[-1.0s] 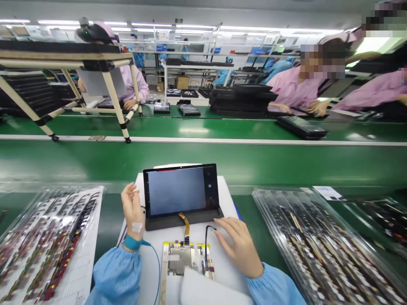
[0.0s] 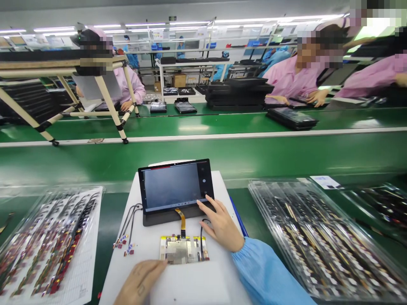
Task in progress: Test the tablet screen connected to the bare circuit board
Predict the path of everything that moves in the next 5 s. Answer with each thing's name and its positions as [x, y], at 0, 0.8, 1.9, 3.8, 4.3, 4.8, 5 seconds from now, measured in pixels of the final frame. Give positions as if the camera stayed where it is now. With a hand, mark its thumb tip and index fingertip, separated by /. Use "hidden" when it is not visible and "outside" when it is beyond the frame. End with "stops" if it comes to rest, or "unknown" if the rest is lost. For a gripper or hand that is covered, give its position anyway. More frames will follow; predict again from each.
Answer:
white foam pad: [188, 284] [147, 259] [147, 259] hidden [163, 277] [204, 274] [213, 264]
black flex ribbon cable: [201, 236] [202, 233] [206, 230] [211, 224] [203, 232] stops
left hand: outside/[165, 265] [186, 281]/[192, 291] [196, 261]/[200, 269] unknown
right hand: [204, 219]/[198, 203] [213, 251]/[211, 255] [213, 255]/[208, 253] [216, 249]/[209, 249] [191, 221]/[185, 206] [225, 216]/[218, 213] [226, 220]/[221, 219]

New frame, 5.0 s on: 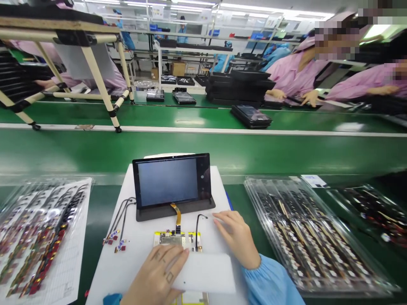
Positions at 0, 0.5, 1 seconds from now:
white foam pad: [203, 273] [191, 272] [189, 268]
left hand: [182, 276]/[192, 248] [180, 277]/[187, 250] [155, 222]/[167, 212]
right hand: [218, 219]/[213, 216] [209, 219]/[204, 218] [214, 221]/[210, 223]

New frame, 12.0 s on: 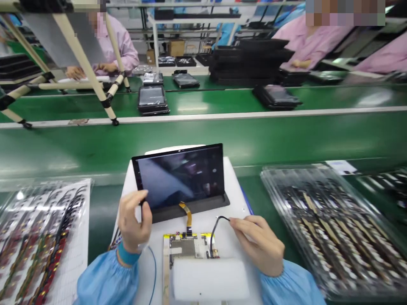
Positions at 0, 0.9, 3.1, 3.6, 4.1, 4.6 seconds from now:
black flex ribbon cable: [214, 228] [219, 239] hidden hidden [217, 229] [216, 228]
left hand: [147, 201]/[145, 188] [217, 221]/[222, 226] [130, 188]/[134, 174] stops
right hand: [237, 225]/[230, 222] [245, 226]/[238, 226] unknown

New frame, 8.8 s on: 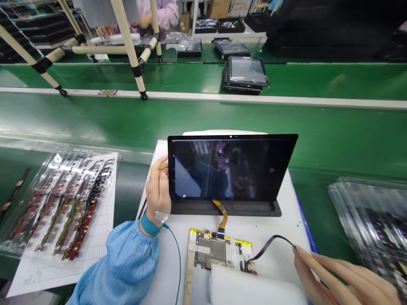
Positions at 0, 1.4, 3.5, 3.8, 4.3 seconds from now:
white foam pad: [248, 288] [248, 288] outside [261, 289] [261, 284]
black flex ribbon cable: hidden [287, 253] [258, 242] stops
left hand: [162, 171]/[166, 156] [161, 168]/[163, 158] outside outside/[261, 289] outside/[250, 284]

